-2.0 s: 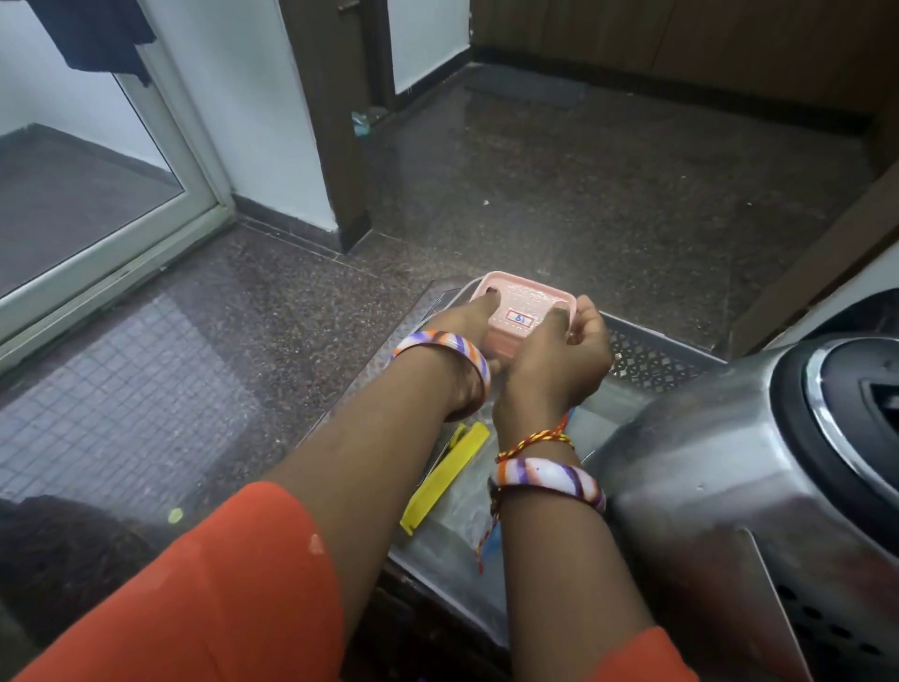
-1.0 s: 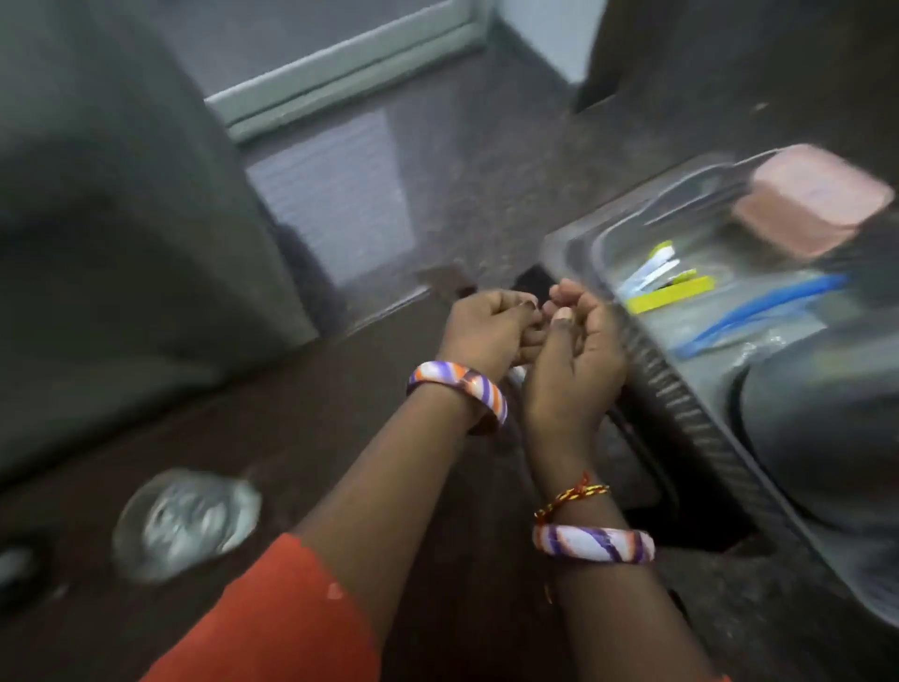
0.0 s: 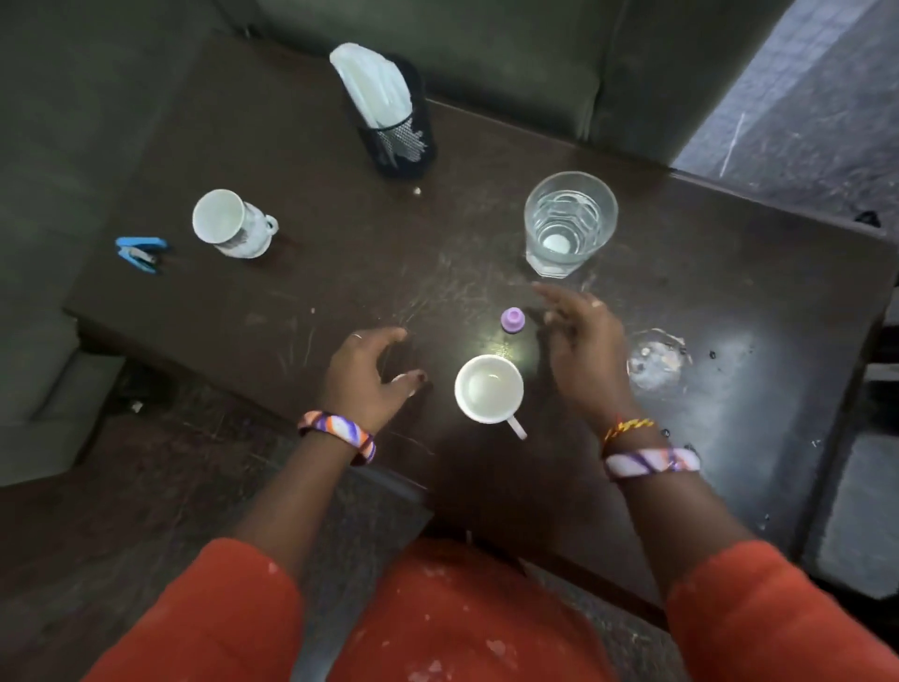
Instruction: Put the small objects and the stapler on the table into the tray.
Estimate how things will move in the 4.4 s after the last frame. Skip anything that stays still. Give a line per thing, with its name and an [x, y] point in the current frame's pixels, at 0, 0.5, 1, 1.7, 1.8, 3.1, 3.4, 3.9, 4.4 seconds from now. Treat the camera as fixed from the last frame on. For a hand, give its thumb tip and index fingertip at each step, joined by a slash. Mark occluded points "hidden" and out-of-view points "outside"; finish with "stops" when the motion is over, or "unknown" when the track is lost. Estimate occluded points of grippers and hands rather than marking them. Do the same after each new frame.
small cream plastic piece: [384, 363] [358, 343] [628, 376] outside outside hidden hidden hidden hidden
small purple plastic piece: [513, 319] [452, 279] [695, 403] hidden hidden hidden hidden hidden hidden
small blue stapler: [140, 253] [140, 253] [140, 253] [140, 253] [140, 253] [140, 253] [140, 253] [157, 262] [302, 282]
left hand: [419, 373]/[405, 332] [380, 351]/[373, 338] [620, 382]/[675, 358] outside outside [232, 269]/[254, 247] [108, 288]/[97, 257] [135, 268]/[155, 239] [301, 300]/[333, 269]
right hand: [554, 318]/[535, 285] [456, 274]/[449, 277] [696, 407]/[724, 398] outside outside [298, 296]/[306, 298] [206, 321]/[204, 310] [210, 314]/[212, 301] [309, 286]/[309, 267]

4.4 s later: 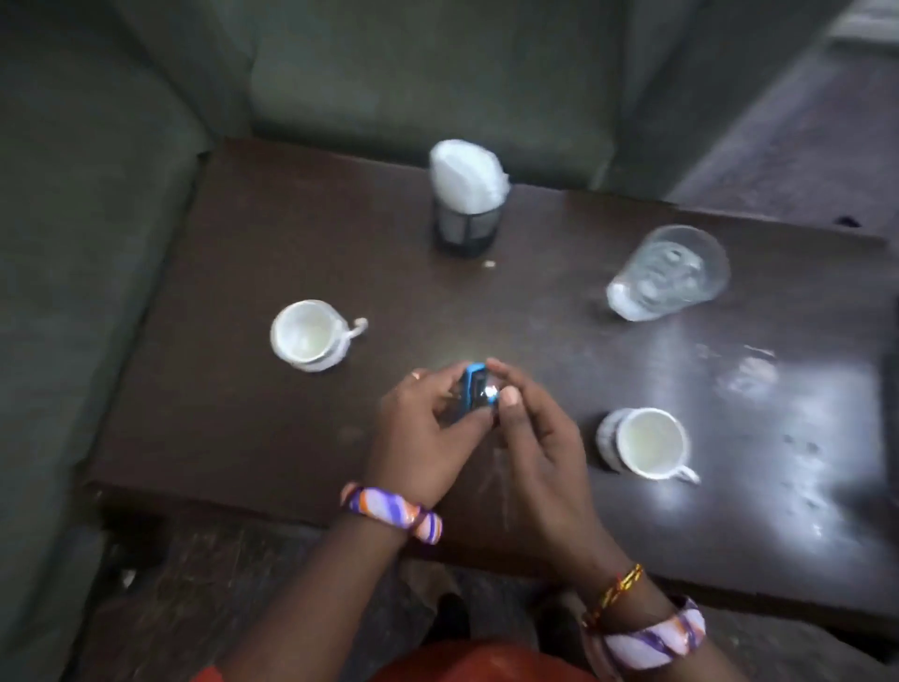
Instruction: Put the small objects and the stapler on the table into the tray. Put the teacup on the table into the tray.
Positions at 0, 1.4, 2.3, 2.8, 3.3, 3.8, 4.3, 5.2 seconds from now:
small blue stapler: [478, 387] outside hidden hidden outside stops
white teacup: [645, 443] [645, 443] [645, 443] [544, 446] [705, 462] outside hidden outside
white teacup: [310, 336] [310, 336] [310, 336] [313, 335] [590, 433] outside hidden outside
left hand: [505, 407]/[499, 366] outside [589, 370]/[594, 343] [343, 362]/[293, 294] [600, 466]/[594, 397] outside unknown
right hand: [497, 389]/[474, 369] outside [638, 469]/[656, 386] [535, 459]/[543, 394] [684, 473]/[714, 401] outside unknown

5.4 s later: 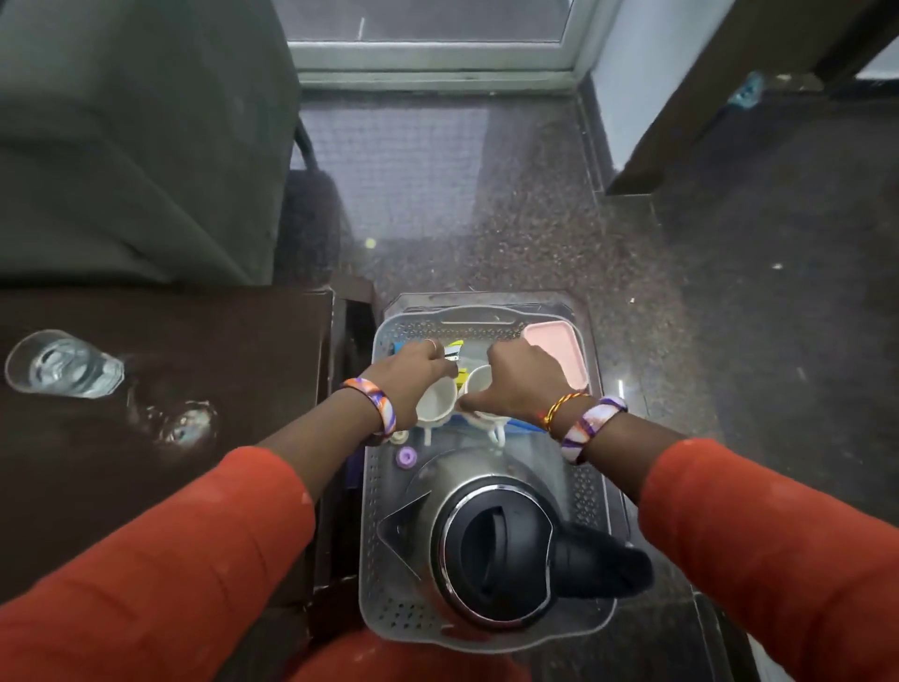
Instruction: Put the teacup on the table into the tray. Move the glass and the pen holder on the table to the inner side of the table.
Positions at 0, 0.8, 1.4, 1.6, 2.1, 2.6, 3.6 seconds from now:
white teacup: [482, 395] [476, 405] [244, 491] [244, 491] hidden hidden hidden
white teacup: [435, 401] [420, 405] [253, 450] [169, 473] hidden hidden hidden
clear glass of water: [63, 366] [63, 366] [63, 366] [63, 366] [63, 366] [61, 363] [41, 333]
left hand: [418, 411]/[451, 369] [391, 411]/[431, 355] [75, 436]/[109, 384] outside outside outside outside
right hand: [457, 396]/[492, 374] [465, 403]/[477, 360] [118, 398]/[133, 351] outside outside [0, 379]/[19, 367] outside

